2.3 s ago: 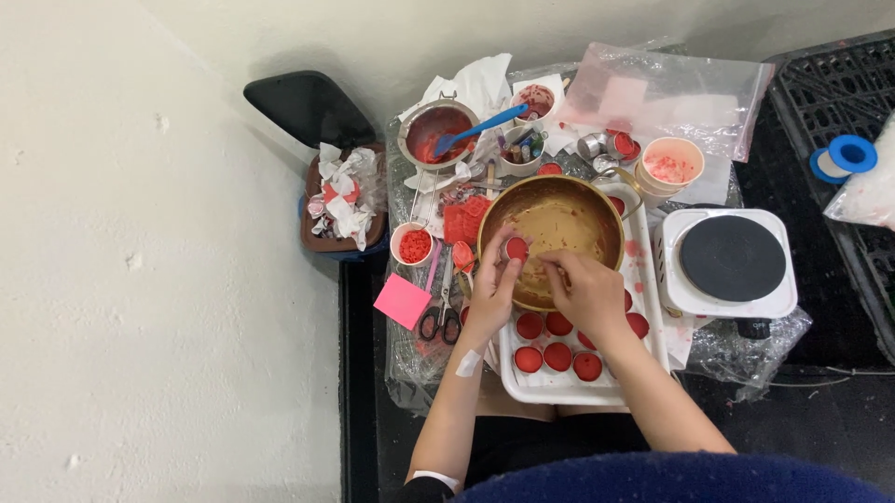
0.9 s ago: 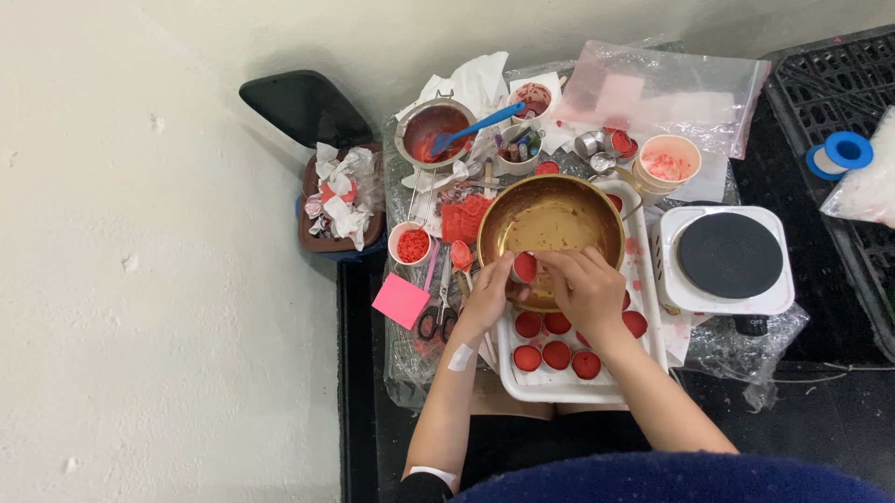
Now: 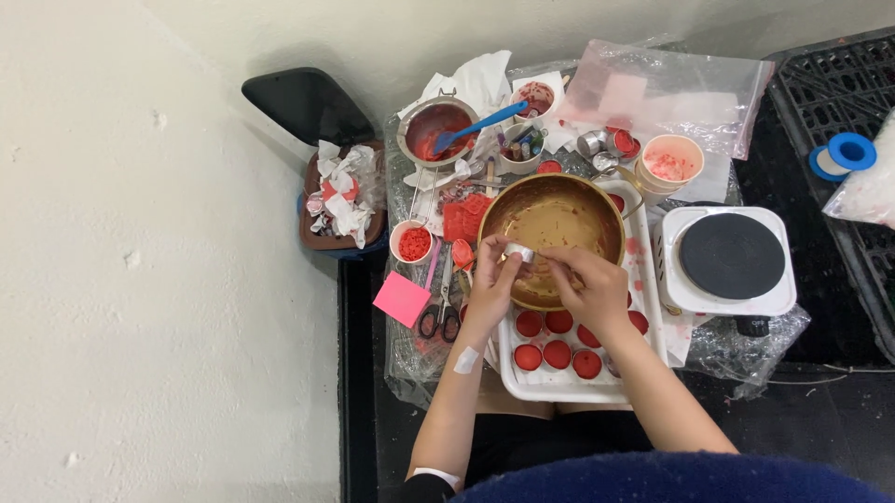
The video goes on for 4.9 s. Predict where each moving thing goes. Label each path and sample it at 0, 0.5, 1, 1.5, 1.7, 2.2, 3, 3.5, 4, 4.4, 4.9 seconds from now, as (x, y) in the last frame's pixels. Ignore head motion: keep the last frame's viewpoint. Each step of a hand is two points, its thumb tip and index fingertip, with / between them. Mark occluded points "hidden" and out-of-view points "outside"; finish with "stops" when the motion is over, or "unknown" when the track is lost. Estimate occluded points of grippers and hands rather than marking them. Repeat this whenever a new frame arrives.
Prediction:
red tealight candle: (519, 253) (523, 252) (526, 257) (523, 255) (527, 258) (524, 258) (527, 261) (525, 262) (529, 264) (534, 267) (519, 260)
left hand: (516, 254)/(511, 240) (530, 262)/(526, 241) (527, 264)/(525, 247) (525, 264)/(522, 245) (528, 266)/(526, 248) (528, 267)/(526, 250) (533, 270)/(529, 254) (536, 273)/(531, 256) (539, 274)/(535, 256) (543, 277)/(540, 258) (530, 268)/(521, 249)

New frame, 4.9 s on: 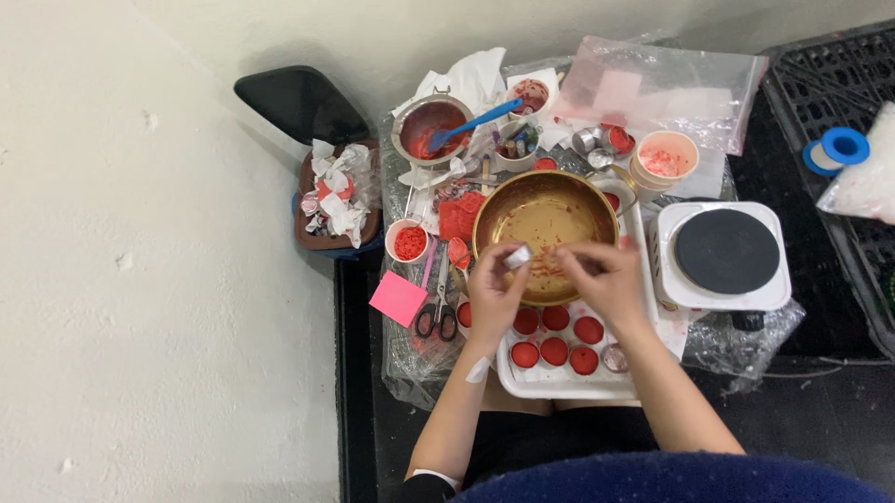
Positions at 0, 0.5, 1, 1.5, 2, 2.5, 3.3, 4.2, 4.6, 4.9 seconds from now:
thin metal pick: (555, 251) (584, 236) (640, 308) (637, 288) (571, 244) (560, 248) (558, 247) (628, 308) (651, 333) (636, 320)
red tealight candle: (517, 257) (552, 300) (607, 292) (599, 296) (590, 299) stops
red tealight candle: (637, 315) (637, 315) (643, 307) (619, 277) (540, 247) (540, 251) (521, 248) (603, 298) (637, 319) (629, 328)
left hand: (528, 265)/(520, 246) (543, 305)/(554, 287) (601, 305)/(604, 292) (609, 333)/(604, 298) (543, 261)/(526, 226) (552, 266)/(534, 232) (515, 258)/(516, 234) (578, 320)/(571, 280) (556, 363)/(552, 332) (561, 364)/(553, 331)
right hand: (564, 254)/(562, 247) (590, 246)/(588, 231) (633, 323)/(641, 313) (616, 293)/(619, 281) (568, 256)/(565, 233) (565, 257)/(561, 244) (573, 260)/(569, 244) (627, 316)/(630, 303) (647, 338)/(648, 329) (632, 327)/(633, 310)

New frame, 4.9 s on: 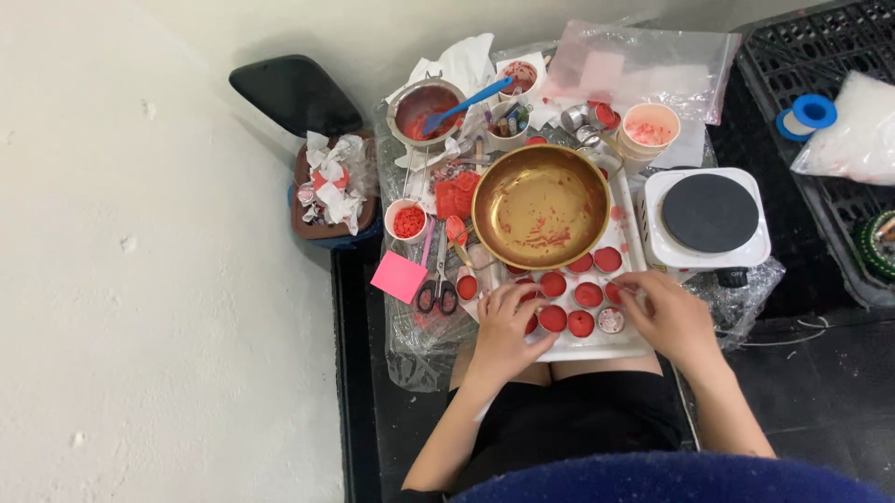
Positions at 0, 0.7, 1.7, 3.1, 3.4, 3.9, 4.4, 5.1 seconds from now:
thin metal pick: (624, 288) (586, 293) (600, 267) (548, 224) (548, 229) (547, 227) (536, 239) (533, 230)
red tealight candle: (617, 292) (589, 289) (589, 289) (589, 289) (589, 289) (589, 289) hidden hidden
red tealight candle: (607, 260) (607, 260) (602, 260) (527, 227) (527, 235) (519, 238) (513, 236) (507, 230)
red tealight candle: (552, 319) (541, 310) (539, 333) stops
left hand: (555, 335)/(545, 303) (546, 330)/(533, 294) (531, 334)/(516, 310) (537, 245)/(519, 215) (542, 247)/(525, 220) (536, 250)/(516, 224) (530, 246)/(511, 223) (508, 238)/(506, 217)
right hand: (621, 294)/(621, 278) (584, 306)/(594, 297) (613, 275)/(616, 271) (556, 228)/(545, 217) (549, 236)/(540, 223) (557, 240)/(551, 227) (546, 246)/(545, 237) (549, 243)/(540, 225)

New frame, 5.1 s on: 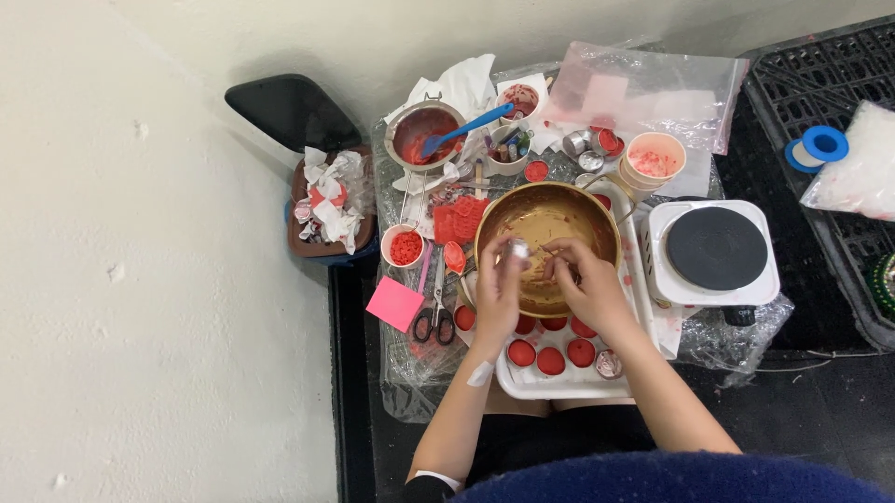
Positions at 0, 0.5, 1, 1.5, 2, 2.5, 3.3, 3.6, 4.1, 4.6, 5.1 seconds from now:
red tealight candle: (516, 251) (523, 250) (523, 253) (522, 258) (524, 259) (522, 262) (518, 254) (521, 256) (526, 256) (524, 269) (523, 273)
left hand: (516, 258)/(514, 237) (504, 247)/(522, 233) (512, 253)/(520, 237) (519, 259)/(521, 242) (517, 262)/(523, 243) (515, 263)/(520, 245) (532, 266)/(516, 238) (534, 268)/(519, 240) (532, 264)/(526, 241) (508, 256)/(528, 259) (505, 249)/(527, 270)

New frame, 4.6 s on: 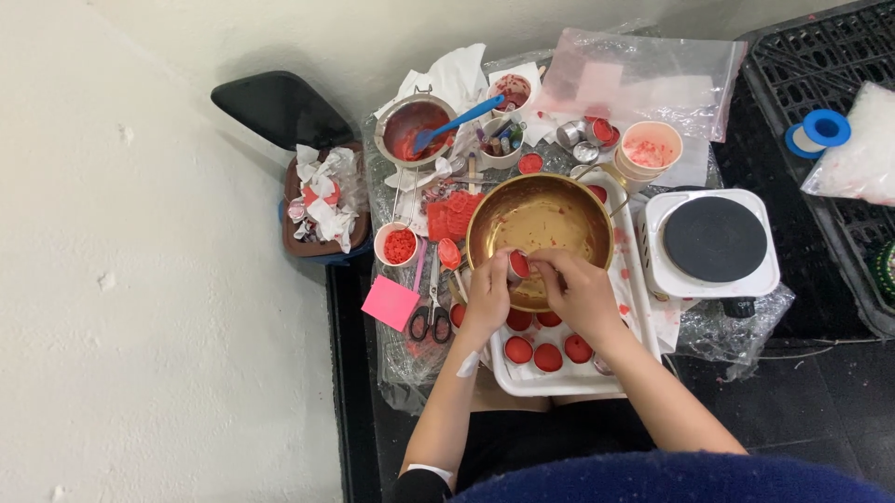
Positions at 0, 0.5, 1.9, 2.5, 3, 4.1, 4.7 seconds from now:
thin metal pick: (531, 260) (529, 263) (580, 304) (610, 259) (589, 278) (532, 231) (527, 241)
red tealight candle: (517, 265) (517, 270) (564, 319) (595, 297) stops
red tealight candle: (550, 317) (550, 317) hidden (549, 304) (525, 297) (510, 232) (515, 235)
left hand: (501, 253)/(521, 256) (498, 246)/(522, 266) (578, 337)/(552, 294) (558, 324)/(540, 301) (512, 300)/(516, 276) (505, 240)/(507, 217) (511, 245)/(514, 220)
right hand: (539, 263)/(535, 255) (537, 267)/(535, 258) (571, 314)/(580, 303) (604, 276)/(616, 277) (583, 300)/(601, 295) (548, 240)/(528, 215) (535, 248)/(529, 234)

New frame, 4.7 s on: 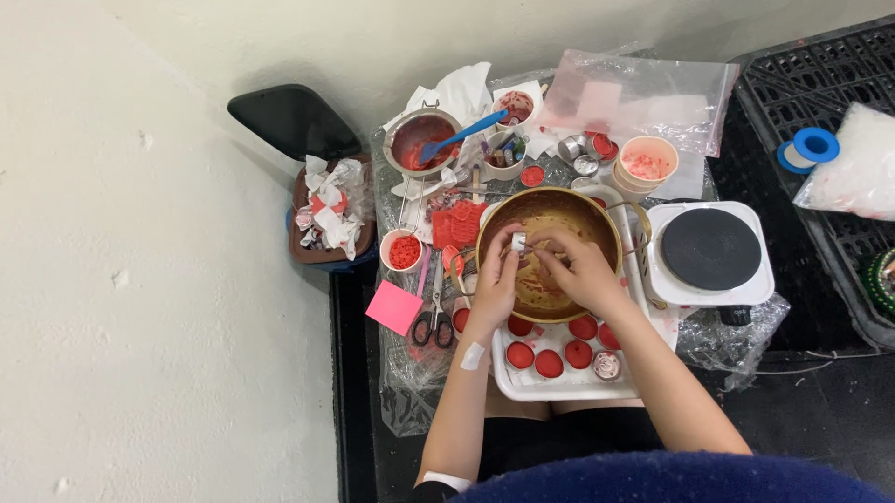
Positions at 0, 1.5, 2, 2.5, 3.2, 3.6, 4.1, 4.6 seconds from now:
thin metal pick: (531, 247) (530, 257) (528, 260) (542, 262) (532, 280) (617, 270) (729, 257) (574, 262)
red tealight candle: (519, 242) (513, 249) (507, 251) (516, 250) (515, 274) (574, 247) (713, 252) (714, 254)
red tealight candle: (519, 324) (519, 324) (519, 324) (519, 324) (519, 324) (519, 324) (519, 324) (501, 337)
left hand: (515, 251)/(518, 227) (490, 246)/(516, 239) (487, 244)/(512, 235) (511, 251)/(508, 240) (514, 267)/(510, 245) (493, 303)/(489, 301) (521, 338)/(515, 317) (520, 335)/(504, 327)
right hand: (539, 254)/(533, 241) (535, 264)/(533, 263) (538, 263)/(539, 260) (530, 268)/(536, 236) (516, 297)/(515, 255) (566, 270)/(576, 228) (700, 266)/(728, 234) (574, 276)/(571, 249)

